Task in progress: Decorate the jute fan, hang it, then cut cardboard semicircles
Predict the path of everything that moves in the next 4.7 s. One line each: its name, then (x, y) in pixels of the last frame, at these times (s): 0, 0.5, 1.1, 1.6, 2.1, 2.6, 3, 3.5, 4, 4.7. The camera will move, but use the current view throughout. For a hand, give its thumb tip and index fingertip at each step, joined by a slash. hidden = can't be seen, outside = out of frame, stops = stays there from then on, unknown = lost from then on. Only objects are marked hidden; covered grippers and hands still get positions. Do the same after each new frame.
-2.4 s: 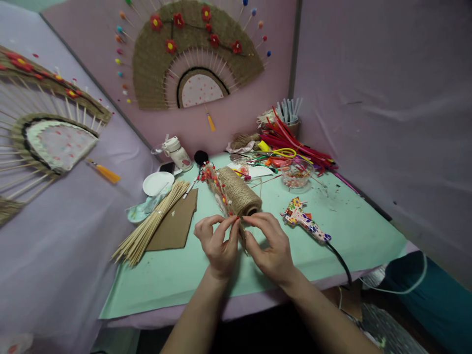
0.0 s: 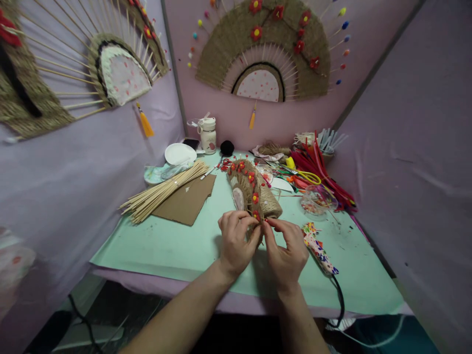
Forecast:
left hand: (258, 224)/(258, 223) (258, 225)/(255, 217) (251, 226)/(247, 212) (249, 224)/(247, 206) stops

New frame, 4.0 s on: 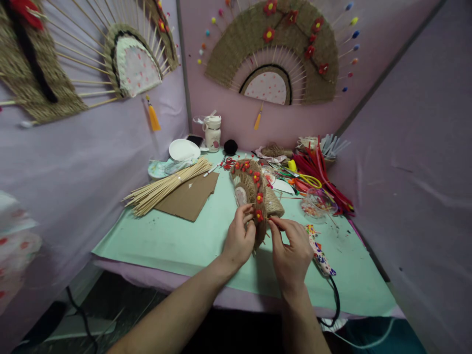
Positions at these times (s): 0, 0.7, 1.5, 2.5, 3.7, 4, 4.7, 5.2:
right hand: (272, 223)/(270, 219) (272, 223)/(270, 220) (271, 225)/(272, 220) (273, 224)/(271, 220) (277, 227)/(279, 223) (276, 224)/(275, 221) stops

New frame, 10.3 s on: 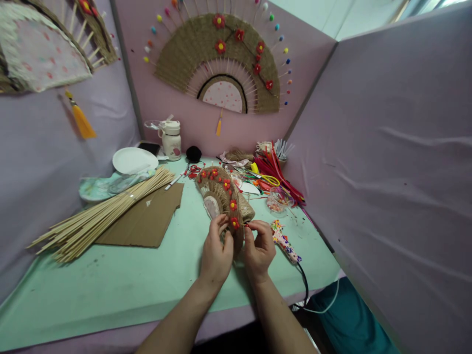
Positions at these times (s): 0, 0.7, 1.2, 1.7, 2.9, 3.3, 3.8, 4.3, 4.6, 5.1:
clear plastic bowl of beads: (278, 201) (278, 201) (278, 201) (278, 201) (280, 267) (198, 260) (203, 262) stops
left hand: (228, 232)/(226, 216) (228, 232)/(226, 216) (228, 232)/(226, 216) (224, 233)/(224, 217) (189, 227)/(185, 215) (164, 248)/(171, 244) (200, 261)/(198, 268) (201, 262)/(200, 267) (202, 262)/(202, 268) (204, 256)/(202, 262)
right hand: (248, 228)/(247, 227) (248, 228)/(247, 227) (248, 229)/(251, 224) (275, 224)/(276, 216) (310, 278)/(303, 280) (211, 278)/(206, 273) (214, 279)/(209, 264) (217, 279)/(210, 266) (217, 279)/(209, 264) (218, 281)/(214, 262)

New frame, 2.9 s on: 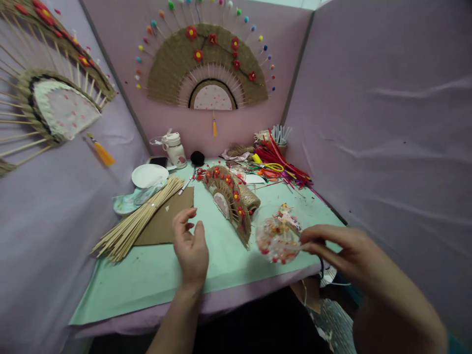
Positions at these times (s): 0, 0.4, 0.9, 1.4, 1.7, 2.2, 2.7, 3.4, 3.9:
clear plastic bowl of beads: (278, 239) (215, 247) (219, 247) (220, 247) (220, 245) (219, 247) (213, 247) stops
colorful patterned glue gun: (289, 216) (289, 216) (289, 216) (289, 216) (289, 216) (289, 216) (290, 218) (310, 233) (292, 270)
left hand: (200, 220)/(194, 211) (183, 238)/(188, 235) (217, 248)/(216, 254) (218, 248)/(219, 253) (219, 248)/(220, 253) (219, 243)/(219, 248) (286, 286)/(284, 291) (259, 250)/(255, 247) (253, 250)/(251, 251)
right hand: (301, 243)/(299, 246) (228, 260)/(223, 256) (231, 260)/(223, 248) (232, 259)/(224, 249) (232, 259)/(223, 248) (233, 260)/(227, 245) (291, 222)/(293, 215) (310, 238)/(302, 252) (289, 282)/(280, 279)

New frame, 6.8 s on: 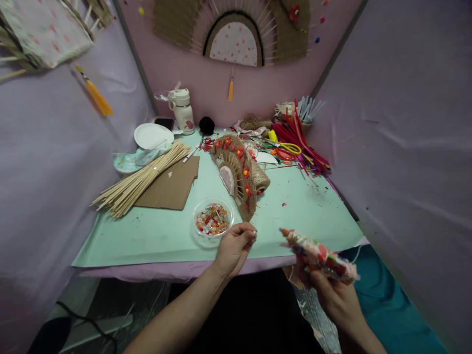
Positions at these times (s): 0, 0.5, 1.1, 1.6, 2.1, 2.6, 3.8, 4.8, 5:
colorful patterned glue gun: (319, 257) (303, 208) (308, 212) stops
small white bead: (255, 233) (268, 226) (266, 208) stops
left hand: (257, 232)/(253, 233) (266, 225)/(269, 225) (263, 209)/(264, 207) (263, 208)/(264, 206) (265, 208)/(265, 205) (263, 208)/(265, 205) (258, 212)/(264, 204) (261, 210)/(267, 195) (262, 210)/(268, 195)
right hand: (306, 263)/(299, 262) (304, 215)/(312, 203) (270, 212)/(270, 205) (267, 213)/(268, 210) (270, 210)/(268, 208) (271, 208)/(268, 206) (266, 209)/(264, 208) (266, 211)/(277, 197) (266, 211)/(280, 197)

